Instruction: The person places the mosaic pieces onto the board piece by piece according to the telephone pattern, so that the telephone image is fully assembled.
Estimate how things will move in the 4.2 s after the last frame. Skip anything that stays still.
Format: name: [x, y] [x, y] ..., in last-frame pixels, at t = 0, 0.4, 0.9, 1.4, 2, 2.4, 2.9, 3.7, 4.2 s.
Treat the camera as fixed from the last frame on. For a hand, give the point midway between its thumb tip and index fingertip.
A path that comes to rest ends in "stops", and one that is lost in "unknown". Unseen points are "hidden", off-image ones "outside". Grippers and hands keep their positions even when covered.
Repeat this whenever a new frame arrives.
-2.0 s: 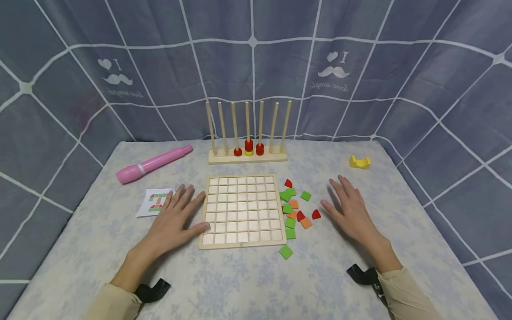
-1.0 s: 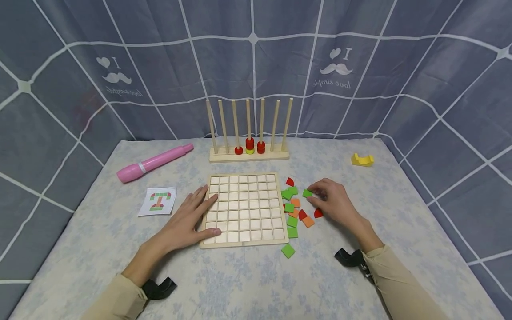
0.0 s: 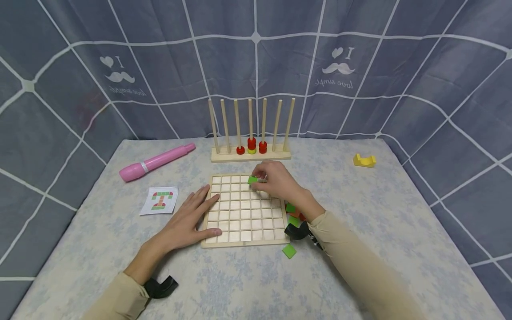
green square tile: [253, 180] [235, 186] stops
red quarter-circle tile: [291, 182] [291, 182] [291, 182] [291, 182] [291, 182] [292, 182] [289, 181] [268, 183] [263, 186]
right hand: [249, 183] [232, 187] [231, 188] [235, 185] [278, 170] [291, 176] [287, 183] [267, 182] [261, 184]

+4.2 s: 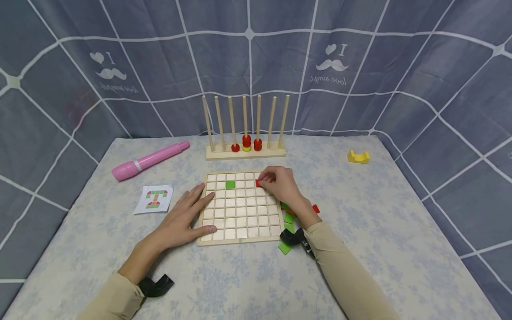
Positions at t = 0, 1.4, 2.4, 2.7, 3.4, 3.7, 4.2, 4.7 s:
green square tile: hidden [284, 190] [261, 190] stops
green square tile: hidden hidden hidden hidden hidden [289, 187] [290, 186] [267, 179]
right hand: [256, 181] [280, 190] [257, 192] [255, 193] [272, 187] [284, 187] [287, 187] [263, 181]

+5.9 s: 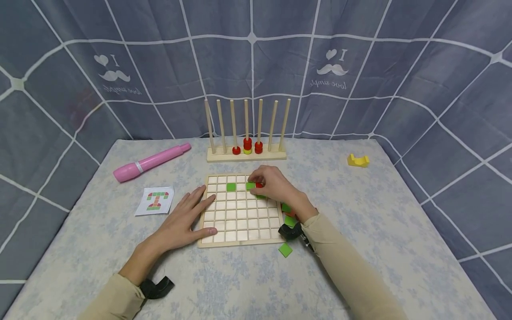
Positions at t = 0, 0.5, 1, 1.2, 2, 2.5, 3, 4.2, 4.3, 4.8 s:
green square tile: hidden hidden [283, 192] [284, 192] [251, 184] [245, 185] [240, 186] stops
right hand: [246, 187] [267, 188] [278, 194] [279, 193] [247, 186] [240, 186] [234, 187] [284, 192] [287, 195] [282, 206]

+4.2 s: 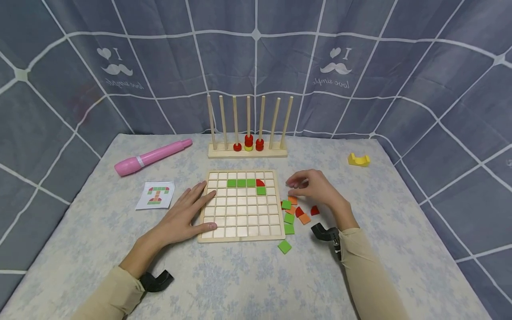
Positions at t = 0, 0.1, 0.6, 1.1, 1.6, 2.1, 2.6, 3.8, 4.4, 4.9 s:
green square tile: [286, 204] [286, 204] [286, 201] [268, 188] [230, 189] [221, 191] stops
orange square tile: [293, 200] [293, 200] [293, 200] [293, 200] [293, 200] [293, 200] [293, 200] [292, 198] [278, 191] [246, 190]
right hand: [285, 189] [287, 193] [283, 203] [264, 192] [225, 191] [216, 193] [230, 192] [292, 200] [276, 194] [243, 192]

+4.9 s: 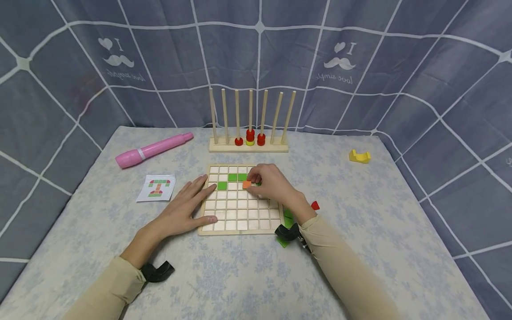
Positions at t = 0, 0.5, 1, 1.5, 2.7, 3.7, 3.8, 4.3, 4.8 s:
red quarter-circle tile: [285, 200] [285, 200] [285, 200] [284, 199] [260, 177] [223, 177] stops
right hand: [244, 187] [240, 188] [276, 188] [281, 199] [257, 179] [217, 175] [216, 177] [231, 178] [283, 189]

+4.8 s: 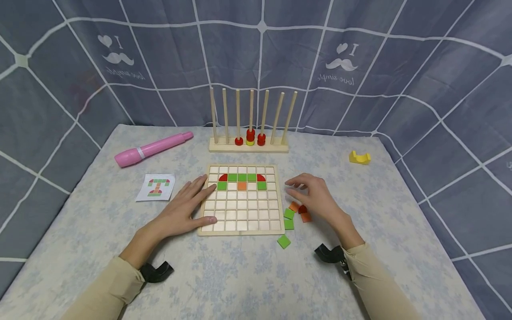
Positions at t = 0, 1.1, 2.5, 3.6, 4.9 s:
orange square tile: [294, 206] [293, 203] [241, 195] stops
red quarter-circle tile: [314, 208] [314, 208] [314, 208] [313, 207] [270, 194]
right hand: [283, 190] [291, 205] [239, 197] [310, 204] [268, 197]

